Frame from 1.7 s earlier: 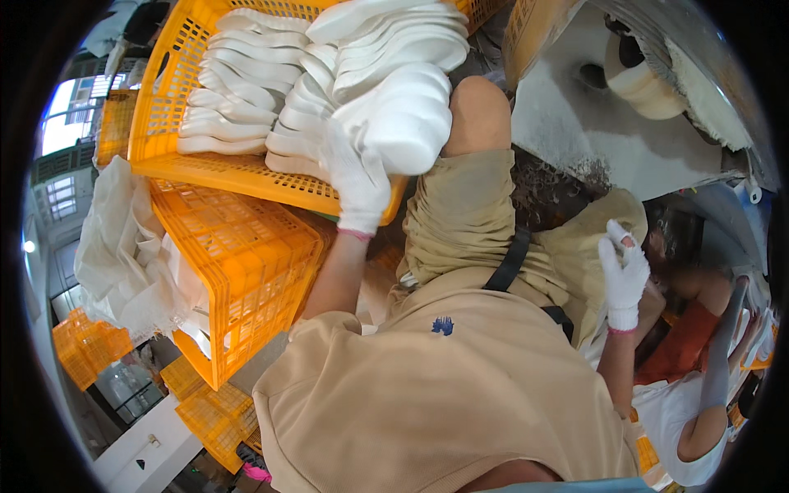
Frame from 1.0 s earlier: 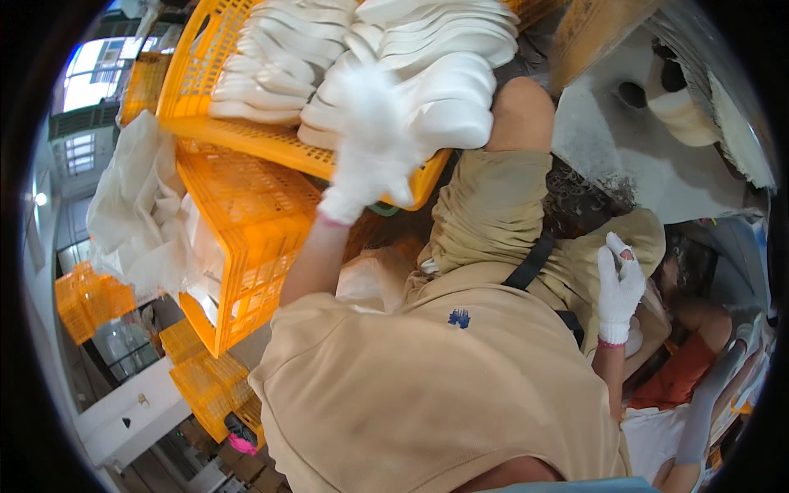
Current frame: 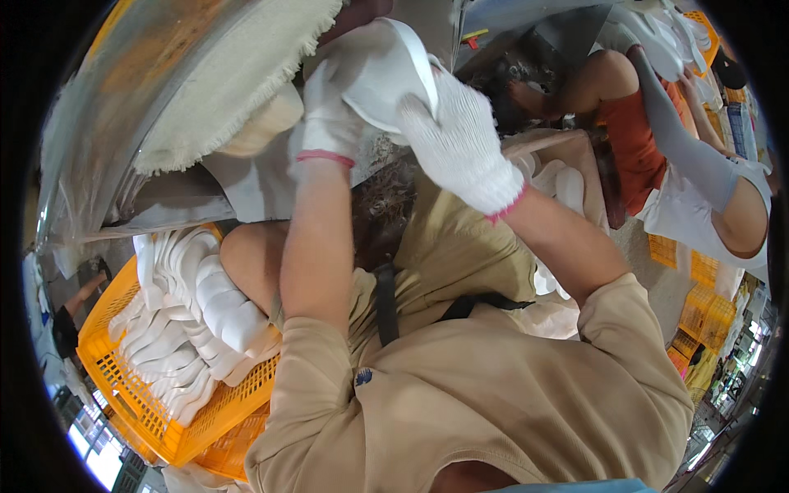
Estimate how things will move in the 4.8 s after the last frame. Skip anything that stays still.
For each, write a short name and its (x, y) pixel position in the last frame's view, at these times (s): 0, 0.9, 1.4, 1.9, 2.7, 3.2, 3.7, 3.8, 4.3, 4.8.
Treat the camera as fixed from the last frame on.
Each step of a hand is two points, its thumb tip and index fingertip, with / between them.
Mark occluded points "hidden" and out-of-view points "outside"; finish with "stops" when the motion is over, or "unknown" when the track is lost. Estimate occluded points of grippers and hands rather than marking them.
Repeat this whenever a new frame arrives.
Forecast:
white shoe sole: (376, 74) (393, 49) (411, 136) (327, 155) (335, 183) (322, 158) (317, 133) (320, 142) (313, 141) (313, 136)
left hand: (330, 60)/(347, 50) (368, 43)/(383, 43) (390, 75)/(381, 72) (270, 125)/(321, 97) (260, 119)/(308, 86) (282, 119)/(342, 88) (295, 113)/(326, 90) (297, 114)/(331, 94) (291, 121)/(328, 110) (280, 121)/(317, 101)
right hand: (405, 104)/(410, 99) (418, 72)/(443, 68) (378, 105)/(402, 74) (333, 196)/(332, 171) (292, 206)/(300, 157) (338, 186)/(321, 160) (284, 177)/(312, 148) (296, 175)/(311, 137) (313, 184)/(319, 146) (272, 176)/(306, 150)

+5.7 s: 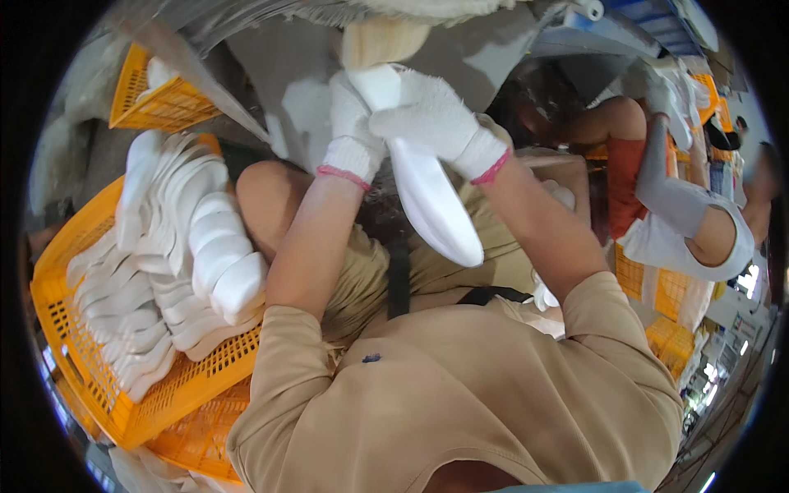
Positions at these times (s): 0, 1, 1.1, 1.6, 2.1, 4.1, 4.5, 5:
white shoe sole: (417, 166) (486, 151) (541, 162) (554, 248) hidden hidden hidden hidden
white shoe sole: (238, 288) (238, 288) (238, 288) (230, 270) (405, 193) (445, 37) (397, 125) (388, 84)
left hand: (341, 66)/(376, 69) (419, 120)/(411, 119) (392, 194)/(371, 180) (252, 271)/(214, 269) (392, 201)/(397, 174) (438, 72)/(437, 66) (349, 77)/(405, 74) (356, 70)/(393, 71)
right hand: (368, 139)/(373, 103) (524, 184)/(518, 160) (565, 213)/(564, 191) (558, 219)/(565, 202) (503, 229)/(492, 210) (470, 110)/(486, 67) (418, 168)/(403, 144) (371, 105)/(388, 91)

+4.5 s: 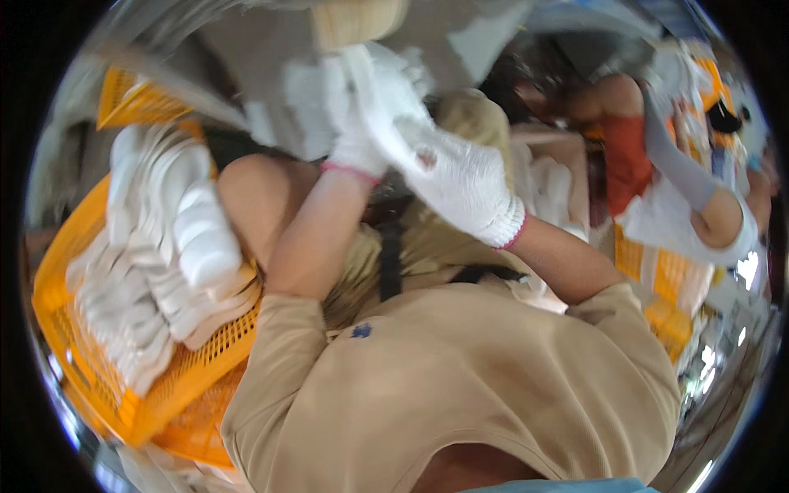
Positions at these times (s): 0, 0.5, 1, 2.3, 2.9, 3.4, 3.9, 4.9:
white shoe sole: (380, 105) (370, 63) (382, 123) (367, 70) (362, 63) (367, 95) (356, 78) (422, 137)
left hand: (330, 58)/(389, 51) (337, 50)/(376, 49) (330, 44)/(373, 38) (343, 49)/(371, 38) (325, 54)/(347, 43) (327, 57)/(343, 45) (336, 64)/(342, 54) (343, 61)/(384, 49)
right hand: (402, 148)/(385, 124) (351, 85)/(370, 69) (344, 120)/(355, 78) (361, 97)/(377, 66) (329, 89)/(361, 69) (324, 82)/(350, 69) (328, 96)/(352, 67) (451, 171)/(456, 136)

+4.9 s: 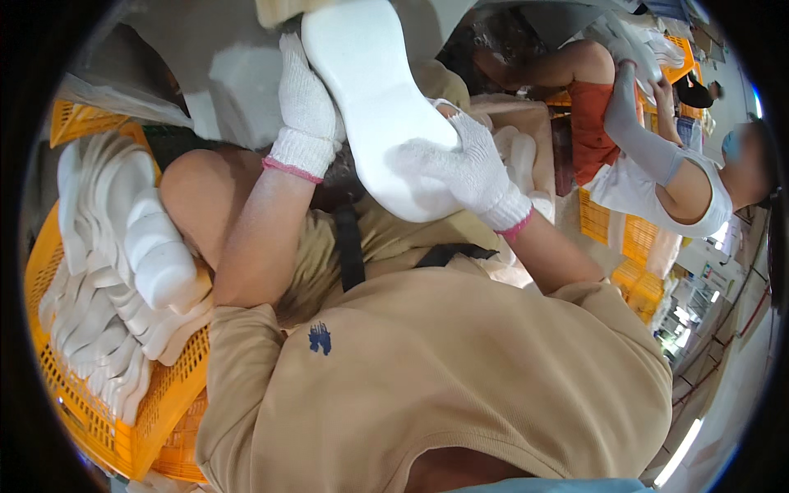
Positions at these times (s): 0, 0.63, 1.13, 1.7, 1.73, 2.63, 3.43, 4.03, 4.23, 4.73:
white shoe sole: (380, 111) (505, 179) hidden hidden hidden hidden hidden hidden hidden hidden
white shoe sole: (166, 277) (166, 277) (160, 265) (140, 323) (127, 336) outside outside (423, 24) (396, 6) (324, 50)
left hand: (291, 35)/(337, 20) (382, 53)/(384, 67) (175, 257)/(129, 281) (144, 298)/(111, 303) (134, 305)/(104, 311) outside outside (414, 0)/outside (389, 22)/(406, 31) (302, 12)/(335, 15)
right hand: (413, 147)/(417, 108) (502, 197)/(520, 192) (506, 130)/(515, 118) (484, 112)/(488, 92) (479, 117)/(482, 94) (448, 28)/(451, 11) (474, 30)/(497, 9) (430, 63)/(439, 10) (431, 81)/(424, 73) (326, 87)/(337, 73)

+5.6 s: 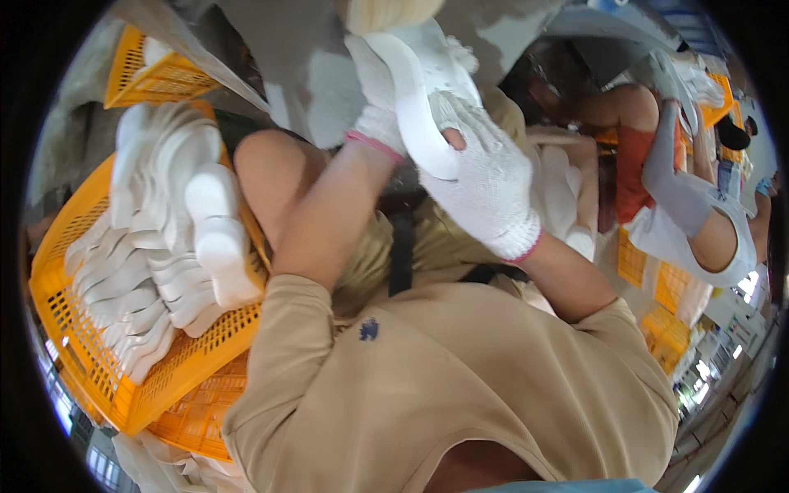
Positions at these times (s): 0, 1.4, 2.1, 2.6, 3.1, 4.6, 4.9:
white shoe sole: (417, 99) (388, 58) (387, 57) (405, 130) (384, 67) hidden hidden
white shoe sole: (127, 160) (127, 160) (127, 160) (127, 160) (127, 160) (127, 135) (96, 242)
left hand: (361, 36)/(418, 27) (358, 38)/(397, 32) (330, 38)/(365, 21) (356, 39)/(362, 36) (353, 47)/(352, 41) (120, 158)/(105, 137) (91, 261)/(76, 240)
right hand: (430, 161)/(440, 129) (383, 84)/(403, 66) (350, 87)/(378, 57) (372, 74)/(385, 57) (372, 103)/(393, 67) (595, 220)/(600, 214) (526, 172)/(523, 149)

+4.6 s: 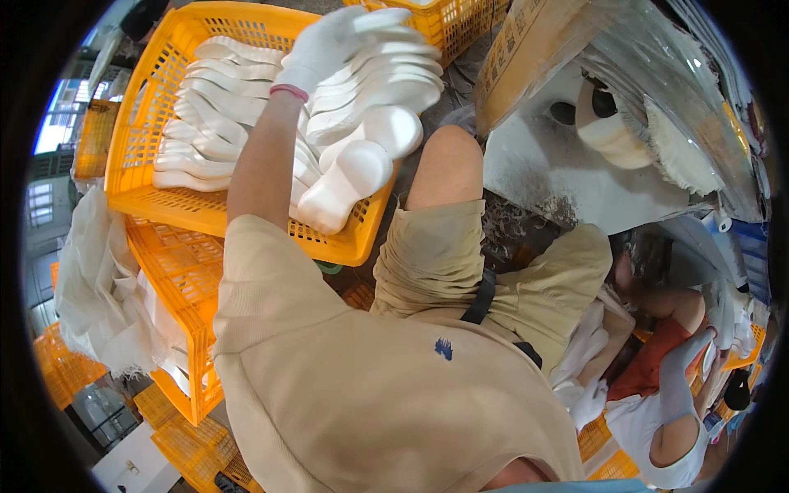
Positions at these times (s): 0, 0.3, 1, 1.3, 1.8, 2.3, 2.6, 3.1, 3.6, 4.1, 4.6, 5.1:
white shoe sole: (364, 25) (268, 58) (596, 259) (646, 224) (612, 167) (640, 224) (621, 162) (621, 203) (578, 168) (549, 232) (568, 206) (573, 174)
left hand: (357, 32)/(361, 6) (268, 59)/(273, 32) (595, 217)/(598, 226) (639, 179)/(644, 183) (580, 143)/(560, 133) (631, 173)/(631, 177) (593, 136)/(580, 131) (626, 165)/(624, 168) (564, 127)/(581, 146) (569, 142)/(581, 159) (572, 145)/(598, 172) (560, 134)/(579, 151)
right hand: (598, 379)/(603, 379) (588, 305)/(597, 289) (593, 332)/(601, 316) (645, 270)/(662, 256) (646, 186)/(644, 189) (652, 250)/(669, 239) (647, 179)/(649, 183) (613, 258)/(625, 241) (577, 196)/(582, 194) (550, 208)/(560, 207) (552, 250)/(580, 225) (563, 185)/(579, 185)

